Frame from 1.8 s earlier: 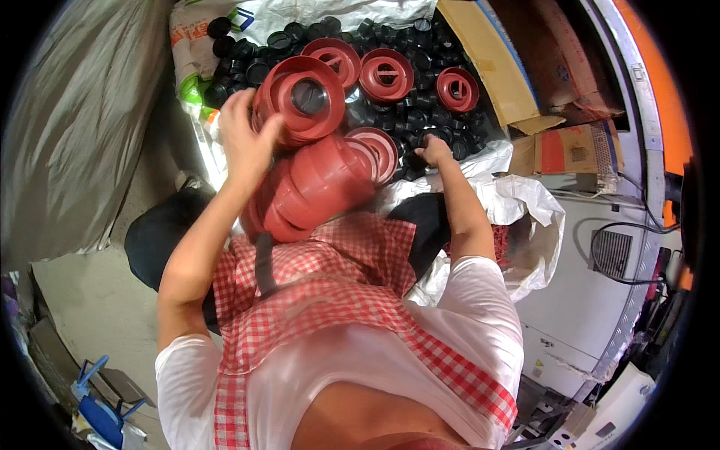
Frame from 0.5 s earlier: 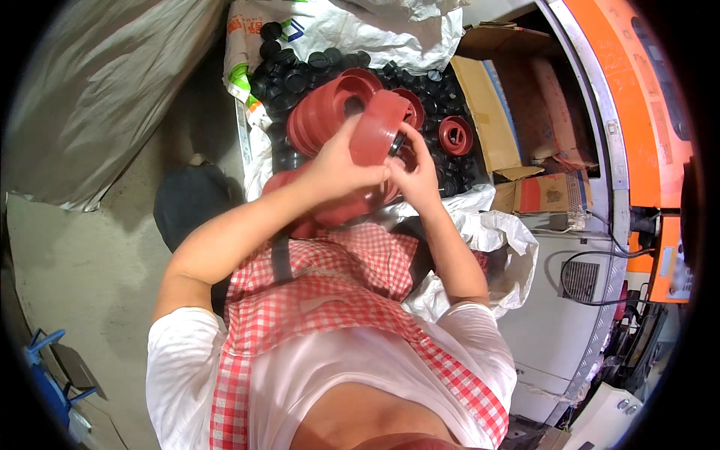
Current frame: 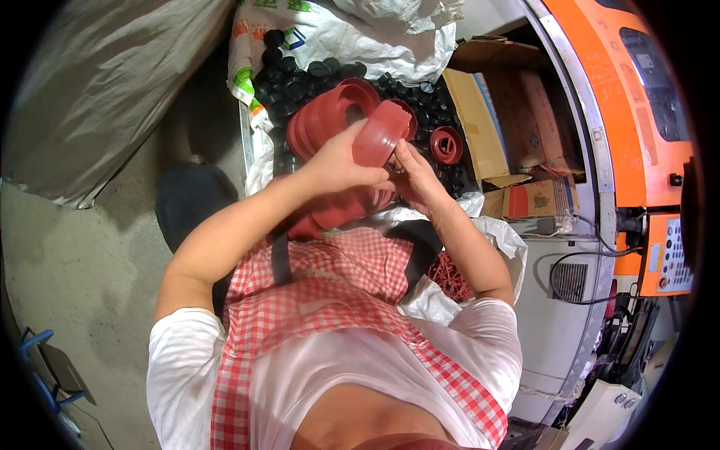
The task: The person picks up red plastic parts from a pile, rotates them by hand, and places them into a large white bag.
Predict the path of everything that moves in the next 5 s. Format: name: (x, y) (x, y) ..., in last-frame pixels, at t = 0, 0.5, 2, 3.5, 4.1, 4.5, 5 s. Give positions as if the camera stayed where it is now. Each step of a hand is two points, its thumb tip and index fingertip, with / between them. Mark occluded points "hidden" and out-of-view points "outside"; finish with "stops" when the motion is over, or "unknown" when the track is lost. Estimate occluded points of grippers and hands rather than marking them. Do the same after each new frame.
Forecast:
stack of red plastic lids: (326, 119) (326, 119) (345, 118) (476, 77) hidden hidden hidden
red plastic ring lid: (381, 134) (379, 134) (421, 140) (510, 222) hidden hidden hidden
red plastic ring lid: (349, 202) (349, 202) (349, 202) (349, 202) (349, 202) (344, 198) (339, 185)
small black cap: (395, 157) (390, 152) (413, 138) hidden hidden hidden hidden
left hand: (386, 171)/(388, 134) (385, 175)/(387, 131) (318, 101)/(293, 81) (414, 105)/outside outside (299, 221)/(338, 189) (328, 212)/(350, 178)
right hand: (391, 146)/(384, 137) (386, 166)/(385, 145) (429, 133)/(416, 119) (480, 218)/(492, 130) outside (402, 176)/(406, 174) (392, 170)/(397, 169)

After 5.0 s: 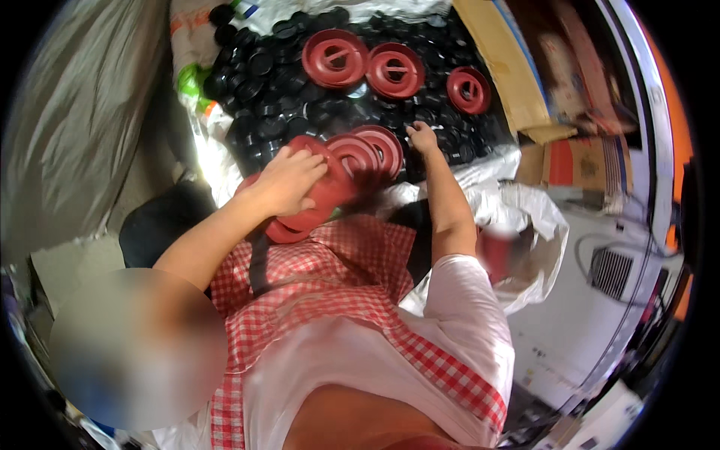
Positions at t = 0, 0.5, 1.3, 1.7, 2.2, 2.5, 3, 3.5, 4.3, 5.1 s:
red plastic ring lid: (315, 178) (332, 133) (301, 102) (297, 151) (316, 97) (292, 96) (278, 111) stops
red plastic ring lid: (295, 208) (295, 208) (295, 208) (295, 208) (295, 208) (295, 208) (296, 191) (309, 130) (306, 124) (313, 112)
small black cap: hidden hidden (336, 106) (321, 144) (344, 102) (302, 93) (280, 111) stops
left hand: (309, 209)/(331, 164) (330, 154)/(317, 128) (311, 143)/(307, 103) (301, 131)/(313, 119) (317, 139)/(310, 106) (287, 110)/(282, 84) (298, 228)/(319, 192) (311, 176)/(300, 111) (310, 159)/(318, 122) (318, 157)/(315, 117)
right hand: (407, 127)/(415, 124) (412, 122)/(416, 130) (331, 111)/(335, 110) (328, 160)/(302, 154) (328, 125)/(339, 112) (348, 123)/(354, 127) (401, 119)/(407, 125) (410, 117)/(411, 119) (328, 155)/(344, 126) (329, 139)/(344, 112)

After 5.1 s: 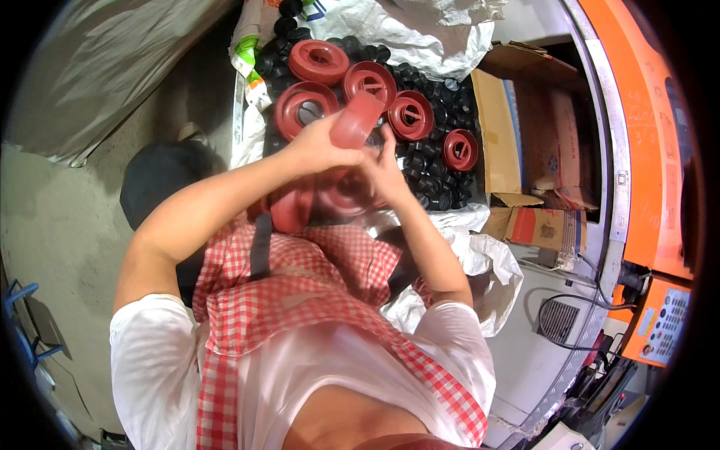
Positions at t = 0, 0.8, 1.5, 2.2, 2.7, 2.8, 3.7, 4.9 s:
red plastic ring lid: (356, 121) (315, 109) (307, 110) stops
red plastic ring lid: (347, 189) (347, 189) (379, 172) (364, 135) (371, 149) (370, 151) (349, 169) (318, 101)
small black cap: (374, 137) (319, 110) (321, 109) (321, 109) (321, 109) (321, 109) (321, 109) hidden
small black cap: hidden hidden (419, 169) (378, 154) (373, 163) (372, 164) (364, 179) (327, 101)
left hand: (364, 156)/(365, 125) (291, 111)/(273, 85) (390, 173)/(383, 155) (368, 172)/(368, 130) (371, 187)/(375, 136) (371, 189)/(376, 146) (368, 159)/(371, 148) (312, 96)/(295, 77)
right hand: (362, 148)/(373, 131) (390, 148)/(393, 152) (420, 173)/(423, 165) (365, 159)/(370, 135) (375, 151)/(365, 141) (369, 162)/(362, 150) (361, 190)/(357, 167) (355, 174)/(376, 152)

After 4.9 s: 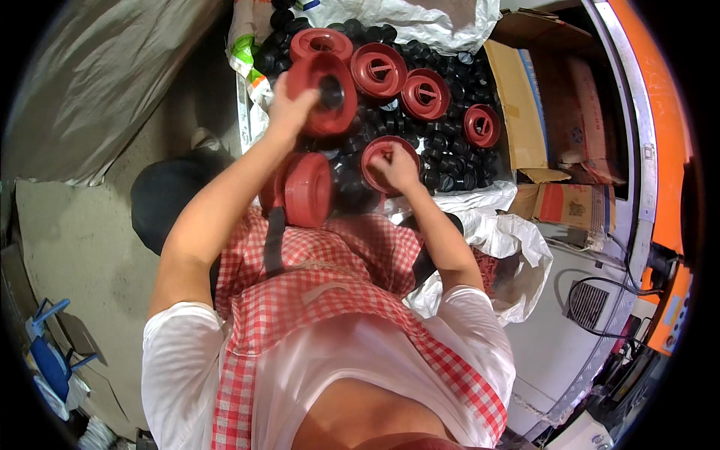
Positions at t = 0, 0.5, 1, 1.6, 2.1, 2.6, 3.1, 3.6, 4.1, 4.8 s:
red plastic ring lid: (314, 103) (314, 103) (314, 103) (314, 103) (314, 103) (314, 103) (319, 95) (317, 110) (378, 76) hidden
red plastic ring lid: (322, 93) (326, 89) (326, 89) (326, 89) (326, 89) (326, 89) (334, 87) (333, 105) (414, 89) hidden
red plastic ring lid: (389, 164) (392, 123) (365, 122) (361, 167) (378, 134) (375, 133) (414, 102) (355, 96) (450, 104) hidden
small black cap: hidden hidden hidden (374, 181) (400, 147) (391, 154) hidden hidden hidden hidden
left hand: (316, 89)/(297, 72) (364, 128)/(357, 111) (370, 144)/(364, 102) (378, 160)/(384, 147) (382, 175)/(380, 136) (380, 172)/(378, 134) (307, 85)/(282, 77) (287, 91)/(296, 102) (358, 88)/(330, 49) unknown
right hand: (372, 162)/(391, 137) (373, 155)/(392, 125) (346, 144)/(351, 144) (380, 197)/(385, 194) (393, 153)/(398, 131) (370, 166)/(394, 126) (419, 108)/(417, 85) (343, 89)/(364, 72) (463, 122)/(464, 94) unknown

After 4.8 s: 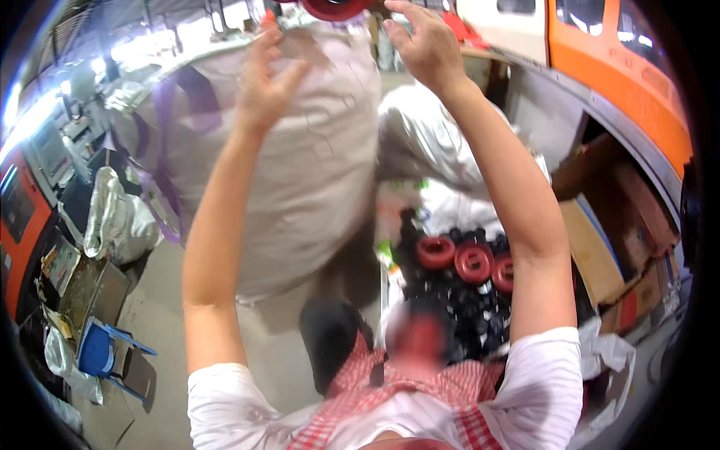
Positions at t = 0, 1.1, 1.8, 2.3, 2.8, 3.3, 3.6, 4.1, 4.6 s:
red plastic ring lid: (419, 337) (415, 340) (435, 289) (440, 296) (448, 270) (444, 264) (441, 267) (438, 267) (429, 289)
small black cap: hidden (458, 344) (471, 298) (457, 302) (470, 282) hidden hidden hidden (433, 290)
left hand: (306, 66)/(273, 35) (414, 349)/(427, 343) (445, 286)/(446, 281) (448, 277)/(454, 278) (453, 286)/(454, 270) (457, 282)/(452, 267) (454, 282)/(450, 271) (449, 278)/(444, 268) (423, 294)/(409, 291)
right hand: (387, 27)/(389, 3) (455, 341)/(463, 333) (460, 300)/(472, 294) (462, 306)/(447, 291) (459, 277)/(462, 273) (481, 341)/(485, 340) (479, 356)/(481, 347) (502, 341)/(506, 335) (475, 347)/(480, 342)

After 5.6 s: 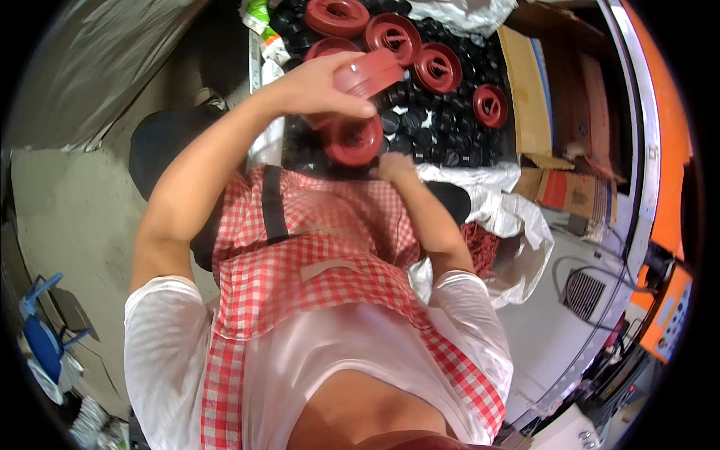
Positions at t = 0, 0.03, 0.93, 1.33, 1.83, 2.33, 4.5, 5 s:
red plastic ring lid: (362, 79) (365, 68) (369, 100) (359, 118) (378, 94) (379, 86) (372, 87) (376, 93)
small black cap: hidden hidden (390, 109) (386, 129) (396, 117) hidden hidden hidden
left hand: (366, 113)/(365, 66) (369, 106)/(366, 61) (384, 116)/(387, 91) (383, 107)/(389, 102) (386, 123)/(388, 101) (387, 120)/(390, 95) (381, 121)/(378, 89) (382, 140)/(372, 80)
right hand: (370, 172)/(383, 162) (367, 174)/(379, 163) (395, 103)/(392, 100) (379, 146)/(372, 120) (378, 125)/(378, 104) (380, 114)/(385, 96) (392, 109)/(366, 128) (392, 87)/(375, 83)

